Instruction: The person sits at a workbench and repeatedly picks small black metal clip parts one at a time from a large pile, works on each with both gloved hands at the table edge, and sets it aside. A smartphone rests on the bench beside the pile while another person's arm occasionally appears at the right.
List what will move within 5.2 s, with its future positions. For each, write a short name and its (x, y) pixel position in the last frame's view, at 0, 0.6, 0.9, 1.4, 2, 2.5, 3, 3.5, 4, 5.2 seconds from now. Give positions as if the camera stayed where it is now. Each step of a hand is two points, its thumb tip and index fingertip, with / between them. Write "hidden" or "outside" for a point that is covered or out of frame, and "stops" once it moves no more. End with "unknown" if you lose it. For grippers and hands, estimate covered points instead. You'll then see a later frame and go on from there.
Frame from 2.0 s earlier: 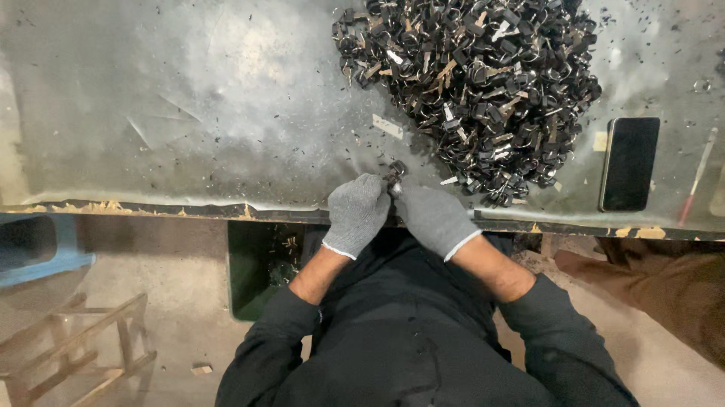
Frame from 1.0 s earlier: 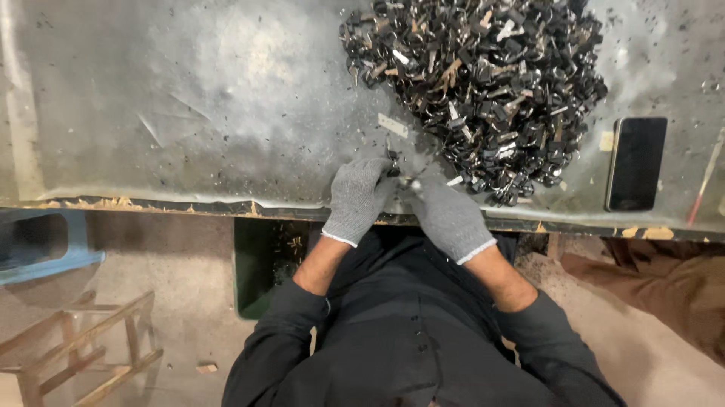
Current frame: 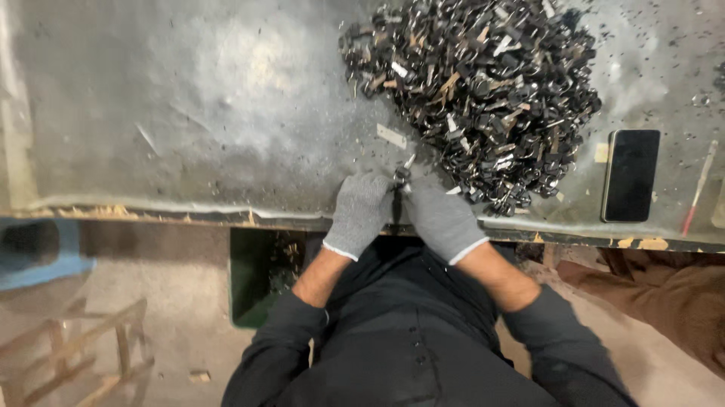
black-headed keys on a ring: hidden hidden hidden hidden (362, 93) (395, 222) (405, 184) (403, 179) stops
small metal trimming blade: (408, 189) (406, 185) (412, 199) (404, 194) (406, 192) (418, 210) (433, 178) (409, 197) hidden hidden
left hand: (387, 196)/(390, 185) (384, 197)/(384, 177) (388, 202)/(382, 197) (394, 201)/(389, 198) (379, 77)/(369, 71) (394, 236)/(390, 214) (396, 193)/(394, 171) (394, 200)/(391, 191) (391, 194)/(389, 187) (395, 199)/(392, 195)
right hand: (409, 195)/(415, 175) (398, 199)/(406, 189) (413, 211)/(420, 198) (410, 199)/(415, 196) (400, 204)/(413, 189) (403, 230)/(409, 203) (433, 196)/(437, 183) (405, 207)/(413, 199) (417, 194)/(424, 188) (418, 204)/(422, 199)

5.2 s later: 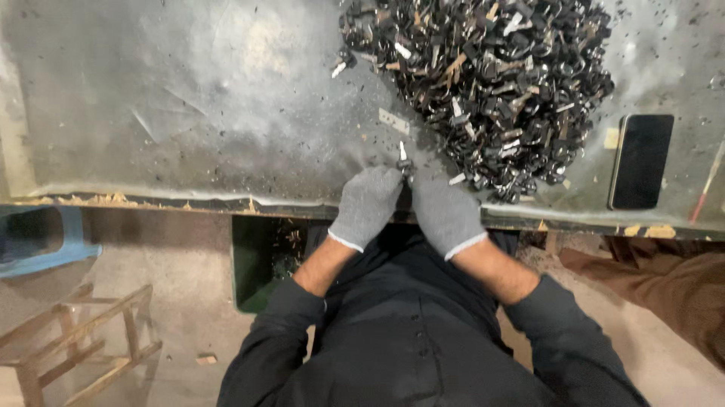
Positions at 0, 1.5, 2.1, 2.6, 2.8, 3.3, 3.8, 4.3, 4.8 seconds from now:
black-headed keys on a ring: (403, 165) (399, 161) (401, 177) (389, 163) (393, 166) (393, 162) (390, 152) (395, 170) (392, 166)
small metal trimming blade: hidden (419, 163) (410, 188) (422, 180) (405, 181) (402, 171) (404, 175) (406, 178) (401, 172)
left hand: (397, 186)/(395, 182) (390, 187)/(388, 163) (389, 200)/(384, 196) (389, 179)/(390, 167) (389, 186)/(394, 172) (392, 178)/(394, 167) (380, 177)/(390, 160) (387, 178)/(380, 174) (389, 181)/(382, 183)
right hand: (421, 191)/(424, 185) (407, 178)/(415, 165) (405, 202)/(413, 191) (422, 192)/(434, 184) (413, 191)/(422, 176) (411, 183)/(417, 168) (404, 182)/(405, 171) (412, 193)/(418, 180) (408, 179)/(414, 166)

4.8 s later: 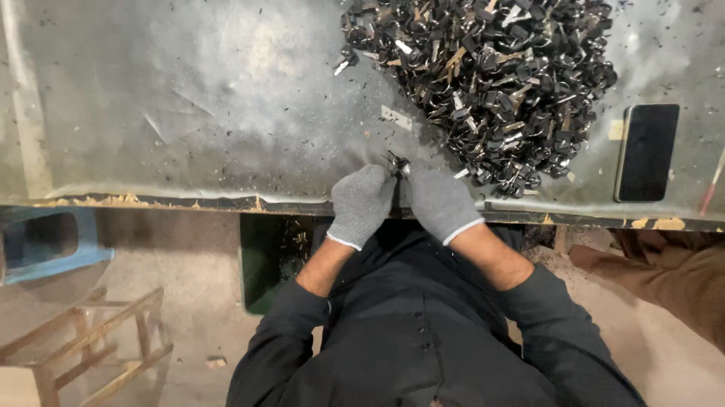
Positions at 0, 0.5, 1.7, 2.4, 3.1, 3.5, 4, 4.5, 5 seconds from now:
black-headed keys on a ring: (347, 59) (347, 59) (343, 52) (406, 157) (408, 155) (404, 160) (408, 163) (409, 173) (410, 175)
small metal trimming blade: (406, 170) (404, 175) (403, 176) (411, 179) hidden hidden hidden (413, 182) (413, 180)
left hand: (394, 179)/(386, 180) (384, 178)/(382, 172) (345, 41)/(329, 9) (386, 178)/(392, 167) (391, 177)/(395, 167) (393, 183)/(394, 176) (394, 183)/(395, 174) (391, 185)/(396, 174) (392, 192)/(398, 181)
right hand: (413, 176)/(418, 163) (400, 187)/(409, 176) (404, 188)/(412, 177) (408, 192)/(418, 183) (414, 183)/(418, 179) (423, 172)/(424, 162) (418, 185)/(427, 180) (413, 197)/(424, 189) (425, 193)/(430, 189)

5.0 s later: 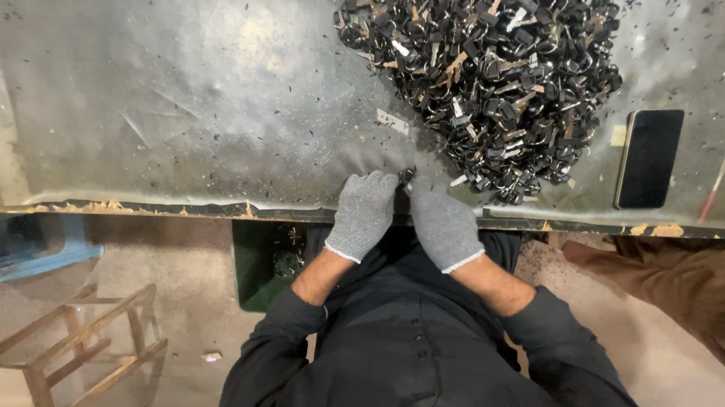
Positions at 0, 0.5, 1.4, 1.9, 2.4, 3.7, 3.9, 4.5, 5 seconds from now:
black-headed keys on a ring: (406, 175) (403, 171) (404, 172) (403, 170) (408, 174) (403, 172) (404, 169) (397, 159) (401, 159)
small metal trimming blade: (409, 181) (409, 179) (407, 190) (410, 179) (417, 194) (412, 198) (405, 194) (405, 174) (402, 181)
left hand: (388, 194)/(394, 182) (388, 190)/(392, 174) (389, 190)/(388, 183) (393, 192)/(390, 188) (395, 191)/(389, 179) (393, 186)/(394, 178) (406, 171)/(411, 153) (387, 180)/(389, 169) (383, 177)/(388, 154)
right hand: (421, 195)/(426, 190) (409, 195)/(420, 183) (423, 200)/(423, 189) (409, 193)/(417, 183) (422, 204)/(431, 193) (413, 214)/(421, 189) (409, 207)/(420, 197) (415, 181)/(418, 150) (415, 180)/(424, 164)

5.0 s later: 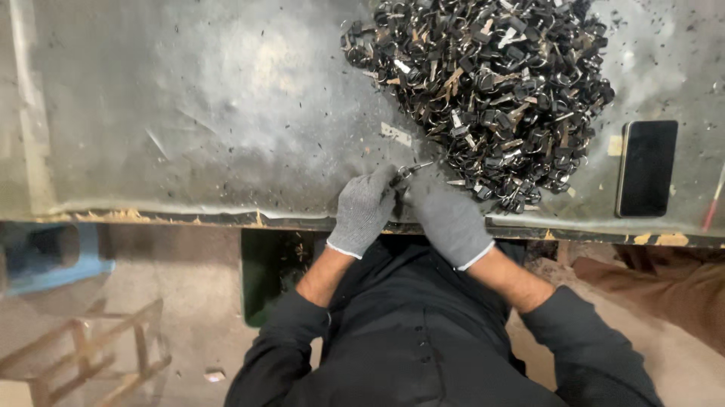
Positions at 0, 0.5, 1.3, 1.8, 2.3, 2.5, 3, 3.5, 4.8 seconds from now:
black-headed keys on a ring: (406, 173) (410, 178) (341, 211) hidden hidden hidden hidden hidden hidden
black-headed keys on a ring: hidden hidden hidden (400, 93) (386, 216) (402, 208) (405, 207) (405, 208) (413, 193)
small metal trimming blade: (407, 194) (414, 195) (418, 193) (425, 198) (399, 209) (420, 207) (427, 209) (430, 210) (424, 205)
left hand: (388, 191)/(392, 168) (387, 199)/(389, 188) (330, 216)/(336, 212) (409, 109)/(410, 98) (387, 225)/(386, 216) (388, 214)/(390, 204) (392, 218)/(401, 206) (395, 213)/(398, 196) (402, 204)/(401, 194)
right hand: (420, 193)/(428, 178) (415, 202)/(425, 170) (416, 206)/(422, 171) (414, 200)/(426, 181) (390, 215)/(393, 192) (399, 217)/(415, 191) (408, 212)/(427, 183) (419, 214)/(433, 183) (422, 221)/(422, 209)

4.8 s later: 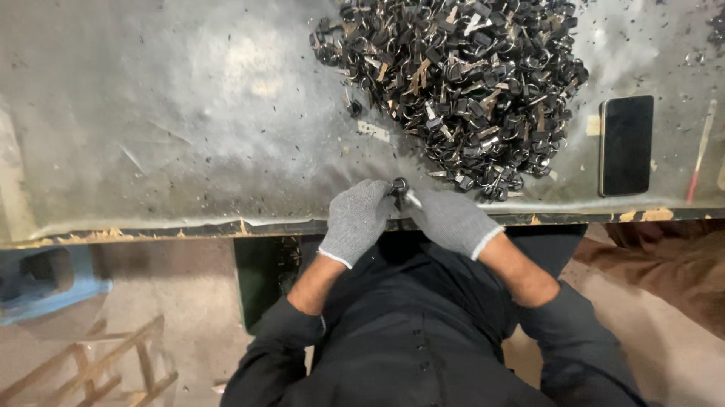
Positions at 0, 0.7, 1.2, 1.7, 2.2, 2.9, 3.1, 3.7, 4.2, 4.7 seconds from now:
small metal trimming blade: (411, 199) hidden hidden hidden (403, 194) (414, 204) (403, 205) (409, 200) (393, 220) (402, 190)
left hand: (389, 200)/(388, 190) (388, 203)/(387, 196) (390, 207)/(390, 193) (387, 206)/(390, 195) (388, 203)/(388, 187) (387, 206)/(382, 200) (388, 209)/(385, 204) (394, 207)/(384, 208) (397, 178)/(417, 156) (388, 196)/(389, 187)
right hand: (410, 216)/(410, 203) (423, 205)/(422, 194) (414, 209)/(421, 204) (415, 208)/(420, 204) (407, 205)/(416, 190) (417, 218)/(426, 206) (413, 209)/(422, 205) (411, 208)/(424, 197) (400, 232)/(410, 221) (402, 204)/(412, 188)

